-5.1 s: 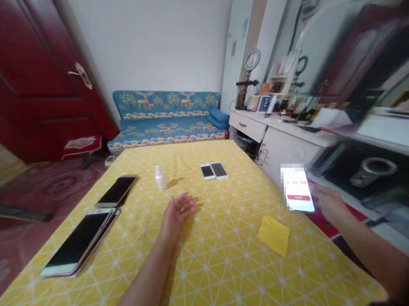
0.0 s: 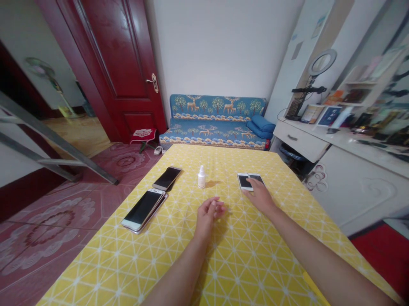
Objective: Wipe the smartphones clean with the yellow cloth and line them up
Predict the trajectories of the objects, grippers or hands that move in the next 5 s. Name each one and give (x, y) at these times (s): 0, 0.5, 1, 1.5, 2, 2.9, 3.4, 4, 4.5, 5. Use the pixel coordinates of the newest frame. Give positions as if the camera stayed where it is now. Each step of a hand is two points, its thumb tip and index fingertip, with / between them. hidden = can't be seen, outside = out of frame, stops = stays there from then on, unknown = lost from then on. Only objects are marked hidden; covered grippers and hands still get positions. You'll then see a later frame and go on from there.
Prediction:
small white smartphone: (245, 182) (233, 190) (215, 216) (224, 206) (225, 206) (225, 206) (225, 206) (225, 206) (225, 206) (230, 202)
larger white smartphone: (258, 180) (258, 180) (258, 180) (258, 180) (258, 180) (258, 186) (254, 189) (274, 189) (267, 187) (267, 187)
yellow cloth: (311, 284) (311, 284) (311, 284) (311, 284) (315, 282) (223, 229) (220, 228) (221, 221) (218, 215) (206, 208)
left hand: (217, 200)/(219, 199) (218, 199)/(219, 198) (200, 197)/(199, 190) (206, 187)/(195, 176) (200, 194)/(195, 187) (225, 215)/(228, 223) (222, 215)/(226, 220) (217, 210)/(221, 216) (211, 208)/(216, 209) (205, 205)/(208, 204)
right hand: (245, 189)/(247, 180) (227, 196)/(234, 183) (214, 228)/(218, 206) (227, 216)/(233, 201) (309, 266)/(311, 267) (250, 185)/(259, 183) (256, 188)/(258, 194) (275, 189)/(276, 192) (234, 190)/(235, 190) (227, 197)/(225, 192)

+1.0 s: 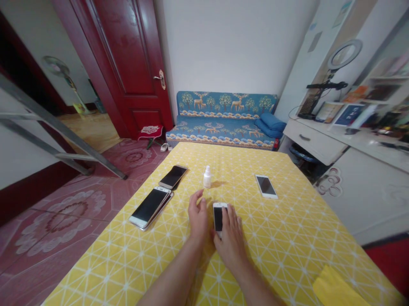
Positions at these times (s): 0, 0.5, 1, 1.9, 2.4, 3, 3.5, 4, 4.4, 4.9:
small white smartphone: (220, 218) (229, 208) (231, 208) (231, 208) (231, 208) (231, 208) (231, 208) (235, 204) (239, 206) (239, 206)
larger white smartphone: (266, 186) (266, 186) (266, 186) (266, 189) (261, 192) (282, 192) (276, 191) stops
yellow cloth: (336, 291) (336, 291) (326, 295) (230, 237) (227, 235) (227, 227) (225, 223) (213, 216) (223, 228) (233, 226)
left hand: (205, 197)/(204, 191) (211, 187)/(200, 175) (205, 194)/(200, 187) (231, 218)/(233, 225) (227, 217)/(231, 222) (222, 212)/(226, 218) (216, 209)/(221, 210) (210, 206)/(214, 205) (220, 215)/(222, 217) (222, 218)/(221, 202)
right hand: (218, 229)/(223, 207) (232, 217)/(238, 202) (318, 276)/(320, 277) (257, 187)/(266, 185) (263, 191)/(265, 196) (284, 192)/(284, 195) (240, 192)/(241, 192) (233, 199)/(231, 193) (229, 212)/(228, 213) (239, 211)/(239, 213)

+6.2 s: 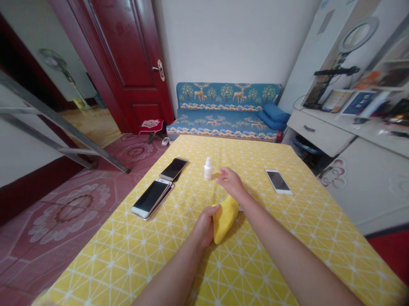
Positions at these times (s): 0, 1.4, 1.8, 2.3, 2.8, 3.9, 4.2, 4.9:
small white smartphone: (239, 194) (239, 194) (239, 194) (239, 194) (239, 194) (239, 194) (240, 202) (220, 196)
yellow cloth: (224, 218) (221, 211) (219, 208) (219, 209) (219, 210) (251, 200) (246, 200) (256, 207)
small white spray bottle: (208, 169) (255, 222) (247, 224) (241, 184) (210, 162) stops
left hand: (221, 206)/(228, 206) (201, 192)/(220, 193) (198, 191)/(217, 190) (203, 192)/(221, 192) (206, 191)/(221, 191) (222, 198)/(226, 198) (230, 196)/(233, 198) (211, 193)/(218, 192)
right hand: (217, 179)/(218, 171) (242, 225)/(252, 202) (239, 223)/(242, 205) (238, 182)/(240, 173) (208, 165)/(209, 162) (254, 195)/(252, 195) (250, 197)/(247, 196) (260, 196)/(259, 197)

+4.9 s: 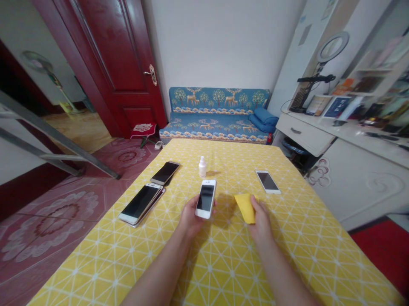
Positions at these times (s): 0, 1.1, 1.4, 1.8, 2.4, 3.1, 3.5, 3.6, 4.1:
small white smartphone: (206, 198) (224, 208) (227, 212) (223, 216) (229, 217) (225, 208) (223, 211) (221, 209) (210, 193)
yellow cloth: (245, 207) (232, 201) (230, 197) (219, 198) (229, 194) (243, 197) (226, 199) (223, 200) (217, 203)
left hand: (202, 195)/(209, 194) (221, 210)/(227, 198) (226, 215)/(231, 201) (221, 209)/(227, 209) (229, 218)/(232, 204) (221, 210)/(225, 196) (219, 207)/(227, 199) (216, 203)/(224, 200) (206, 196)/(211, 189)
right hand: (249, 196)/(248, 198) (235, 205)/(228, 195) (236, 204)/(227, 193) (228, 209)/(216, 201) (236, 207)/(225, 194) (246, 200)/(239, 195) (231, 209)/(221, 198) (229, 210)/(218, 201) (228, 214)/(213, 206)

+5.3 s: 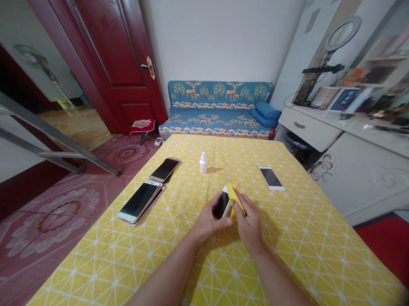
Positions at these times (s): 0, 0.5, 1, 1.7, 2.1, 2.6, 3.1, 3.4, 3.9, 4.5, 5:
small white smartphone: (222, 205) (227, 203) (222, 210) (211, 191) (210, 197) (223, 208) (224, 218) (220, 212) (204, 191) (211, 194) (217, 206)
yellow cloth: (235, 197) (238, 207) (235, 195) (212, 205) (221, 200) (229, 200) (224, 195) (219, 201) (216, 201) (219, 203) (227, 195)
left hand: (232, 217)/(229, 191) (226, 211)/(234, 207) (217, 197)/(233, 205) (209, 195)/(219, 198) (204, 192)/(216, 190) (217, 198)/(228, 204) (223, 205)/(228, 211) (221, 204)/(225, 198) (205, 193)/(207, 187) (210, 195)/(211, 192) (219, 200)/(222, 192)
right hand: (236, 203)/(232, 188) (239, 198)/(237, 203) (238, 204)/(230, 192) (222, 214)/(207, 207) (231, 210)/(217, 204) (235, 206)/(225, 193) (231, 208)/(219, 198) (227, 210)/(217, 208) (224, 214)/(211, 204) (227, 215)/(216, 204) (232, 207)/(224, 193)

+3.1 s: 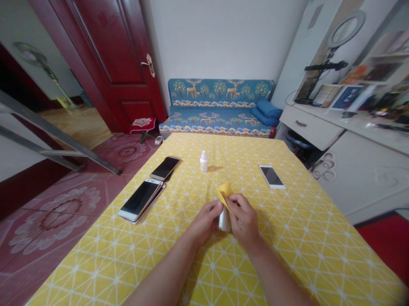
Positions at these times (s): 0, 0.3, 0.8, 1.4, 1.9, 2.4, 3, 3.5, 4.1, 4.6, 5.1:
small white smartphone: (224, 217) (221, 210) (204, 190) (212, 193) (218, 205) (224, 209) (208, 192) (197, 192) (214, 196) (270, 170) (285, 175)
yellow cloth: (224, 194) (220, 200) (217, 199) (220, 201) (228, 193) (241, 193) (208, 204) (217, 219) (221, 229) stops
left hand: (223, 203)/(229, 210) (222, 202)/(226, 197) (206, 191)/(208, 186) (210, 193)/(212, 190) (219, 198)/(222, 190) (221, 200)/(231, 202) (203, 190)/(215, 185) (188, 187)/(196, 177) (207, 191)/(221, 190) (220, 197)/(220, 190) (221, 198)/(223, 192)
right hand: (231, 206)/(220, 196) (228, 209)/(218, 206) (225, 212)/(212, 203) (228, 213)/(217, 203) (233, 205)/(225, 192) (241, 199)/(234, 196) (216, 217)/(202, 206) (210, 214)/(210, 200) (220, 203)/(219, 203) (276, 171)/(274, 176) (293, 178)/(292, 181)

